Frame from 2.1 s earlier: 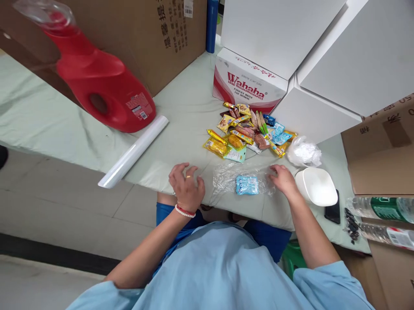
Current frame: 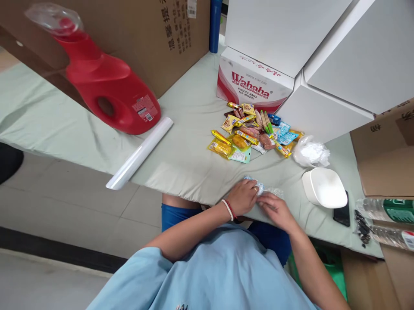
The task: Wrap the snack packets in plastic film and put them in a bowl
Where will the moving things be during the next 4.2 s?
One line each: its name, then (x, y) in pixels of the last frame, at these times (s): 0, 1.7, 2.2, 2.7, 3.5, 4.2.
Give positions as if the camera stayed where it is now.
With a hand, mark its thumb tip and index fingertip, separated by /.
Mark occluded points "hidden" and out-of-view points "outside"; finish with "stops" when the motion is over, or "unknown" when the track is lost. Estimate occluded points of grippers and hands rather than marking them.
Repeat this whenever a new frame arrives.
blue snack packet stack: (254, 185) (296, 183) (317, 183) stops
clear plastic film sheet: (262, 189) (296, 183) (317, 183) stops
clear plastic film sheet: hidden hidden hidden (335, 159) (245, 194) (237, 189)
left hand: (259, 195)/(259, 194) (242, 193)/(244, 184) (206, 178)/(209, 177) (205, 179)/(210, 179) (236, 192)/(233, 193) (233, 192)/(228, 193)
right hand: (262, 200)/(257, 198) (304, 186)/(308, 179) (323, 177)/(328, 180) (329, 155)/(328, 160) (254, 195)/(256, 195) (249, 194)/(248, 192)

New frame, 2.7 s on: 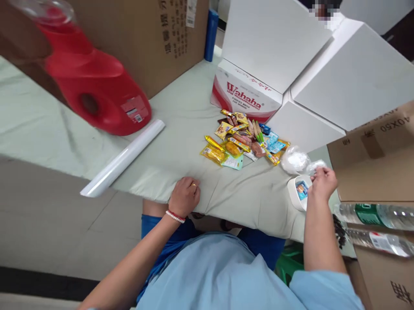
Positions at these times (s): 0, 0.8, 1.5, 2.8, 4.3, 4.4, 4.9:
clear plastic film sheet: (316, 167) (237, 200) (230, 196) (237, 205) (248, 190) (244, 190) (258, 208)
left hand: (196, 185)/(201, 185) (228, 199)/(225, 200) (226, 199)/(220, 200) (235, 198)/(230, 200) (216, 176)/(215, 176) (219, 176)/(219, 176) (248, 209)/(241, 194)
right hand: (312, 164)/(310, 168) (246, 202)/(248, 202) (241, 201)/(240, 198) (246, 196)/(246, 197) (276, 205)/(279, 203) (272, 206)/(273, 204) (233, 220)/(225, 216)

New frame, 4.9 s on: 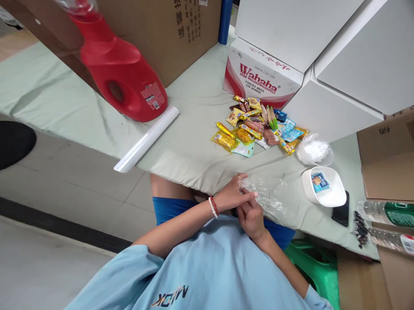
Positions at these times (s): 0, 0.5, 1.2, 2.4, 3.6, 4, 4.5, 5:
clear plastic film sheet: (267, 195) (265, 183) (260, 176) (268, 186) (245, 187) stops
light blue snack packet: (292, 134) (292, 134) (292, 134) (292, 134) (303, 143) (246, 180) (247, 180) (250, 180)
left hand: (256, 195)/(249, 180) (240, 160)/(240, 158) (237, 157)/(238, 162) (242, 167)/(242, 167) (240, 179)/(243, 166) (238, 177)/(242, 165) (239, 177)/(242, 165) (235, 175)/(238, 161)
right hand: (240, 204)/(233, 199) (252, 202)/(245, 197) (249, 213)/(244, 208) (229, 198)/(225, 188) (310, 147)/(308, 141) (262, 186)/(251, 186) (251, 188)/(245, 177) (259, 186)/(254, 176)

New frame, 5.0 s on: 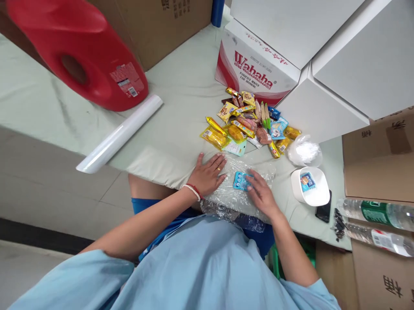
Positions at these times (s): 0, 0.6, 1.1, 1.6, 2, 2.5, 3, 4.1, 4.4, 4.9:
light blue snack packet: (278, 129) (276, 131) (274, 136) (266, 170) (244, 181) stops
green and tan snack packets: (264, 115) (264, 115) (264, 115) (264, 115) (264, 115) (264, 115) (273, 115) stops
right hand: (249, 188)/(245, 177) (279, 129)/(282, 122) (278, 131)/(284, 124) (274, 166)/(273, 164) (251, 177)/(252, 173) (256, 145)/(262, 130) (286, 111)/(289, 108) (270, 117)/(270, 119) (264, 114)/(265, 116) (277, 124)/(275, 126)

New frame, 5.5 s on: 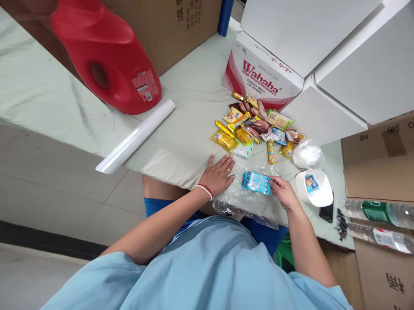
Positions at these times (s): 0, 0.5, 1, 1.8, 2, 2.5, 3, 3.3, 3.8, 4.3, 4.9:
clear plastic film sheet: (249, 195) (249, 195) (249, 195) (249, 195) (249, 195) (249, 195) (249, 195) (249, 195) (247, 190) (253, 183) (249, 178)
light blue snack packet: (250, 182) (250, 182) (252, 180) (247, 182) (249, 182) (258, 182) (244, 180) (245, 180) (251, 181) stops
light blue snack packet: (259, 183) (253, 184) (253, 180) (247, 181) (248, 181) (258, 181) (243, 179) (244, 179) (250, 181) stops
right hand: (267, 181)/(263, 181) (264, 182)/(260, 178) (251, 187)/(251, 170) (249, 191)/(245, 173) (250, 191)/(248, 174) (258, 191)/(257, 175) (243, 189)/(243, 171) (243, 191)/(245, 169) (259, 224)/(251, 212) (273, 193)/(267, 192) (270, 178)/(268, 173)

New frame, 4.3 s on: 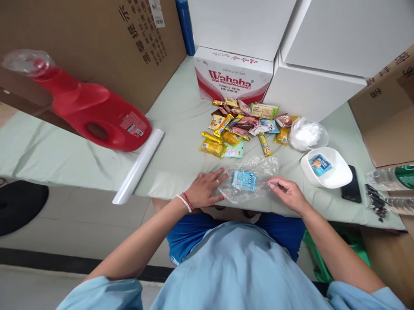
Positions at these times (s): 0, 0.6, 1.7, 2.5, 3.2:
clear plastic film sheet: (248, 181) (247, 177) (239, 181) (249, 180) (255, 183)
left hand: (224, 197)/(229, 175) (222, 172)/(221, 174) (231, 168)/(231, 166) (227, 174)/(223, 174) (248, 192)/(252, 178)
right hand: (270, 185)/(265, 185) (269, 170)/(267, 165) (241, 177)/(237, 176) (243, 188)/(234, 187) (266, 182)/(268, 178)

